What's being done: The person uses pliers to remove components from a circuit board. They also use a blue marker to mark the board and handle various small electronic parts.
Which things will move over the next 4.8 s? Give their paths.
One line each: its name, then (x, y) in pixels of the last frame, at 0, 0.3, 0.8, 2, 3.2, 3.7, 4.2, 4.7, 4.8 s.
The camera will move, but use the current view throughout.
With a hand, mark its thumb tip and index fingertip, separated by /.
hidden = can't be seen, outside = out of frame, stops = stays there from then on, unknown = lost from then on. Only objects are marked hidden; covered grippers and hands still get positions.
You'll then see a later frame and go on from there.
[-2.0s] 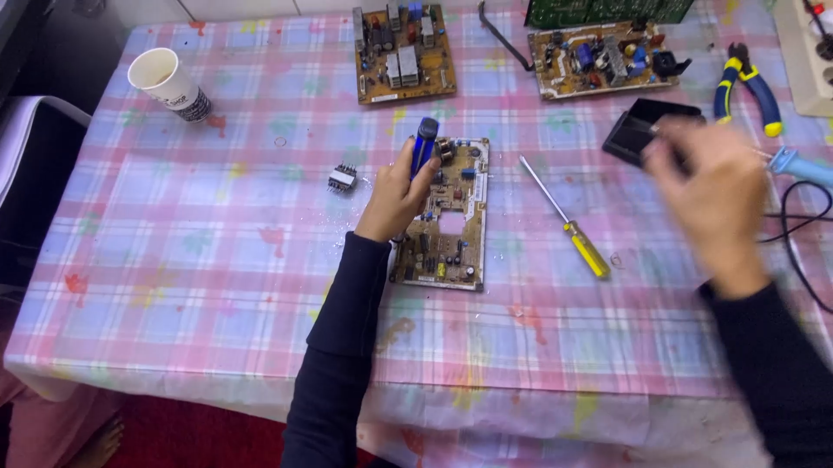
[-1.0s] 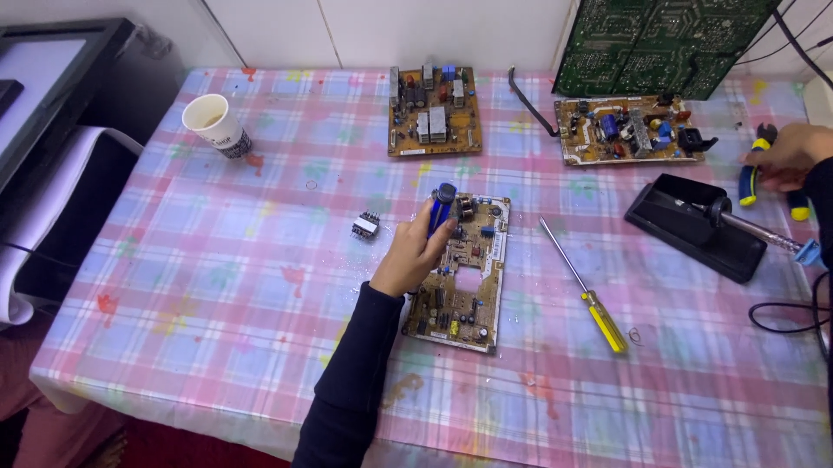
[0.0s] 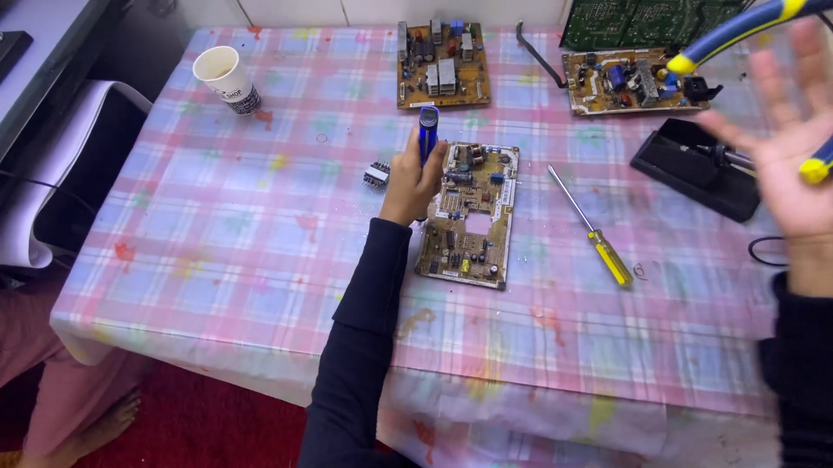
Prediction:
blue and silver desoldering pump (marker-like): (427, 139) (427, 139) (420, 153) (434, 147) (435, 149) (436, 149) (442, 149) (426, 152) (423, 150)
blue and yellow pliers: (774, 52) (662, 108) (540, 162) (512, 191) (507, 169) (517, 170) (522, 147) (554, 176) (561, 181)
small black copper coil component: (476, 156) (476, 156) (476, 156) (476, 156) (476, 159) (477, 160) (484, 126) stops
left hand: (445, 146)/(438, 153) (444, 145)/(439, 151) (434, 147)/(438, 149) (450, 152)/(451, 156) (451, 153)/(450, 159) (453, 154)/(451, 161) (457, 158)/(453, 162) (445, 157)/(442, 157) (440, 158)/(441, 155)
right hand: outside/(832, 34) (698, 127)/(680, 145) (537, 178)/(534, 184) (504, 215)/(511, 188) (523, 186)/(534, 161) (539, 186)/(529, 160) (530, 166)/(532, 150) (568, 196)/(570, 171) (571, 205)/(571, 172)

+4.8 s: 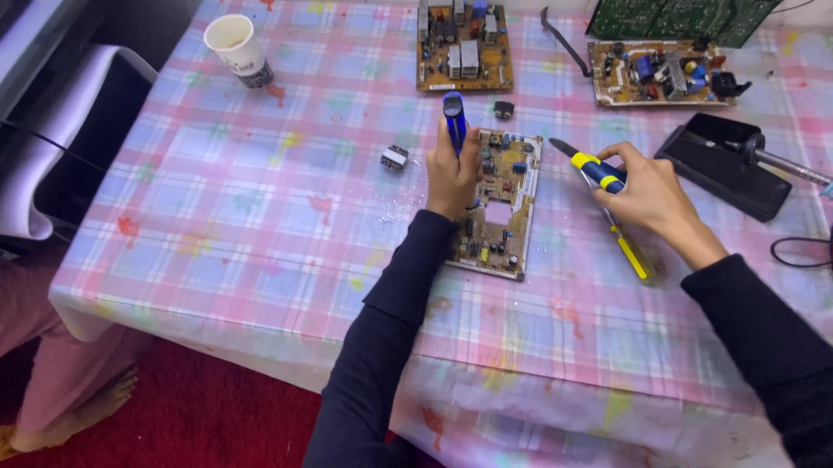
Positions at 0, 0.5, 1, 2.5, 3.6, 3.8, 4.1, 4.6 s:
blue and silver desoldering pump (marker-like): (456, 126) (409, 114) (368, 118) (432, 129) (450, 147) (453, 145) (451, 148) (457, 152)
blue and yellow pliers: (592, 166) (593, 253) (504, 247) (621, 149) (605, 153) (601, 87) (611, 16) (617, 37)
brown circuit board with square cutout: (493, 203) (493, 203) (463, 175) (449, 168) stops
left hand: (475, 135)/(474, 133) (430, 116)/(421, 118) (385, 108)/(385, 108) (450, 129)/(441, 125) (468, 144)/(452, 141) (467, 144)/(457, 138) (460, 147)/(452, 133) (465, 152)/(452, 139)
right hand: (600, 191)/(602, 158) (613, 277)/(598, 246) (514, 274)/(503, 237) (607, 169)/(626, 140) (595, 174)/(600, 140) (591, 117)/(595, 78) (602, 32)/(617, 8) (599, 58)/(625, 35)

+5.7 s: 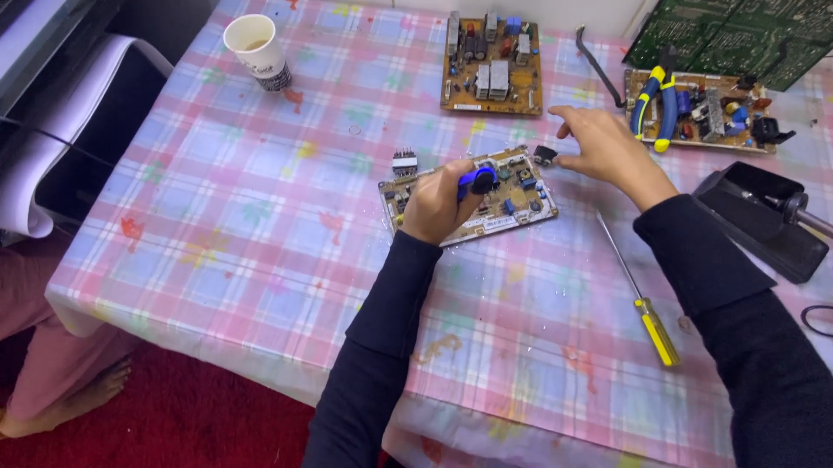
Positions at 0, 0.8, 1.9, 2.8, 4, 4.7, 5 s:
blue and silver desoldering pump (marker-like): (476, 182) (474, 174) (495, 171) (380, 136) (359, 133) (448, 158) (452, 156)
brown circuit board with square cutout: (469, 198) (469, 198) (469, 198) (469, 198) (513, 164) stops
small black copper coil component: (544, 155) (540, 233) (548, 250) stops
left hand: (483, 185)/(474, 171) (480, 180)/(471, 166) (499, 182)/(491, 165) (398, 130)/(384, 126) (378, 129)/(362, 127) (440, 162)/(458, 143) (467, 162)/(464, 150)
right hand: (560, 161)/(551, 113) (548, 245)/(527, 182) (598, 229)/(600, 215) (518, 249)/(516, 239) (489, 191)/(491, 204) (632, 114)/(650, 105) (628, 100)/(650, 109)

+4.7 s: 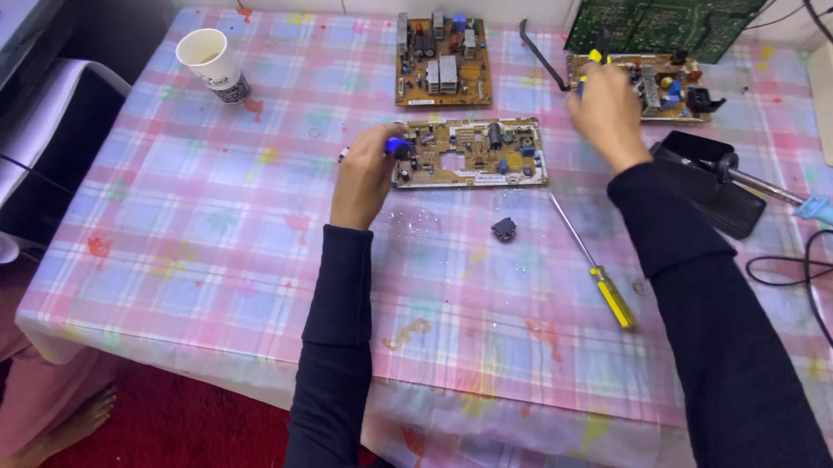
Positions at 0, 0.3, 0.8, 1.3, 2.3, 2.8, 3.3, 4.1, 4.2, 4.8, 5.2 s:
blue and silver desoldering pump (marker-like): (396, 148) (397, 146) (402, 141) (485, 188) (469, 184) (472, 185) (468, 183) (428, 160) (433, 163) (445, 170) (455, 173)
blue and yellow pliers: (596, 65) (595, 67) (637, 35) (645, 153) (557, 262) (546, 268) (544, 262) (548, 232) (550, 230) (555, 241) (579, 227)
small black copper coil component: (504, 230) (504, 230) (504, 230) (504, 230) (504, 230) (506, 230) (506, 220) (506, 186) (507, 188) (506, 200) (506, 199)
left hand: (390, 153)/(403, 132) (412, 150)/(407, 138) (427, 153)/(413, 140) (505, 203)/(499, 184) (490, 198)/(479, 176) (493, 201)/(483, 181) (488, 197)/(477, 173) (446, 159)/(428, 148) (453, 163)/(435, 152) (463, 170)/(447, 158) (485, 182)/(471, 168)
right hand: (572, 94)/(587, 84) (571, 82)/(592, 89) (650, 26)/(632, 49) (634, 164)/(621, 178) (558, 293)/(575, 274) (545, 301)/(559, 276) (544, 287)/(550, 272) (561, 210)/(547, 227) (567, 209)/(548, 224) (595, 204)/(534, 232) (643, 187)/(547, 209)

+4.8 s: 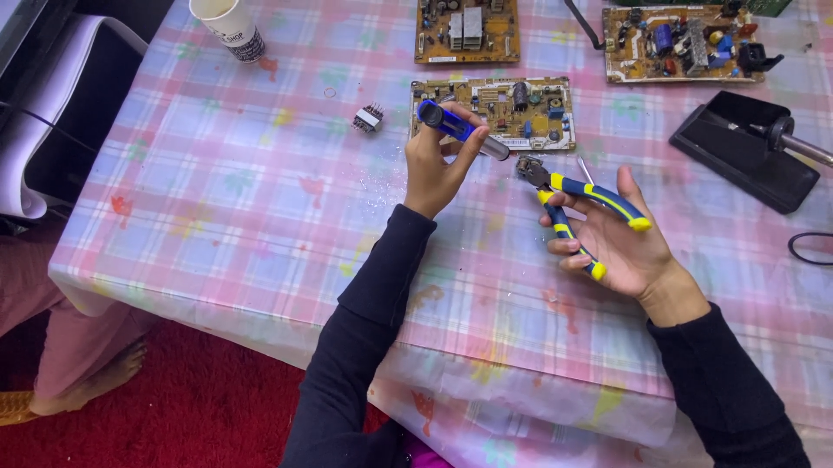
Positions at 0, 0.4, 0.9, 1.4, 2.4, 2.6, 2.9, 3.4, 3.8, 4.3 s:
blue and silver desoldering pump (marker-like): (462, 130) (473, 133) (463, 157) (466, 151) (474, 156) stops
blue and yellow pliers: (577, 208) (604, 194) (634, 182) (633, 180) (664, 174) (672, 172) (668, 175) (667, 165) (652, 173) (661, 167)
left hand: (481, 129)/(465, 116) (505, 143)/(490, 128) (477, 163)/(472, 180) (467, 171)/(468, 180) (476, 149)/(479, 145) outside outside/(678, 457) (653, 322)/(642, 298) outside/(672, 443) (511, 123)/(542, 99)
right hand: (624, 169)/(555, 199) (680, 151)/(571, 175) (695, 153)/(603, 164) (694, 155)/(604, 161) (720, 149)/(626, 153) (730, 145)/(636, 155) (725, 152)/(632, 156) (717, 144)/(635, 148) (699, 156)/(620, 157) (732, 148)/(622, 150)

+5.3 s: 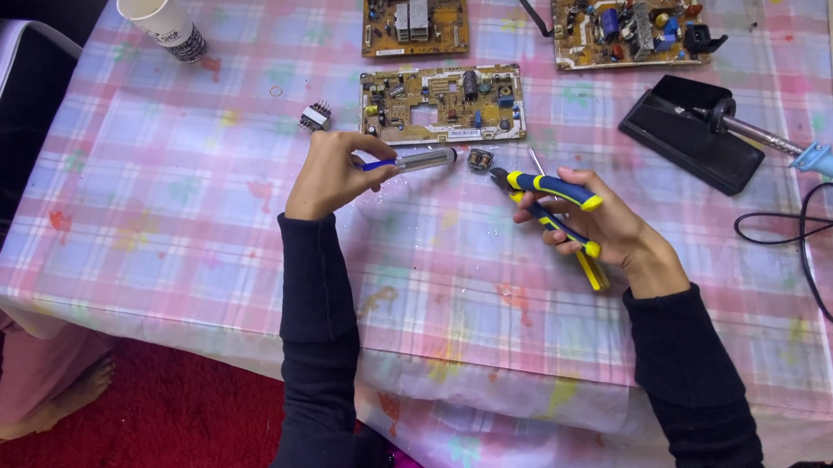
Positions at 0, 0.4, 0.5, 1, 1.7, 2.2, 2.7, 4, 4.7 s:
blue and silver desoldering pump (marker-like): (401, 164) (404, 166) (404, 167) (401, 146) (409, 150) (366, 179) stops
blue and yellow pliers: (547, 200) (543, 190) (544, 190) (565, 159) (541, 179) (511, 209) (511, 212) (509, 214) (503, 217)
small black copper coil component: (479, 160) (479, 160) (479, 157) (506, 91) (525, 80) (462, 136) (454, 144) (452, 152) (454, 165)
left hand: (391, 170)/(394, 153) (397, 173)/(399, 160) (397, 173)/(399, 159) (394, 158)/(393, 141) (432, 146)/(426, 131) (454, 147)/(458, 116) (457, 154)/(449, 120) (458, 163)/(436, 115) (462, 178)/(442, 126)
right hand: (565, 165)/(524, 200) (555, 170)/(523, 194) (557, 171)/(523, 195) (620, 170)/(568, 175) (556, 221)/(535, 213) (535, 247)/(508, 249) (533, 237)/(506, 243) (596, 215)/(488, 217) (561, 227)/(489, 226)

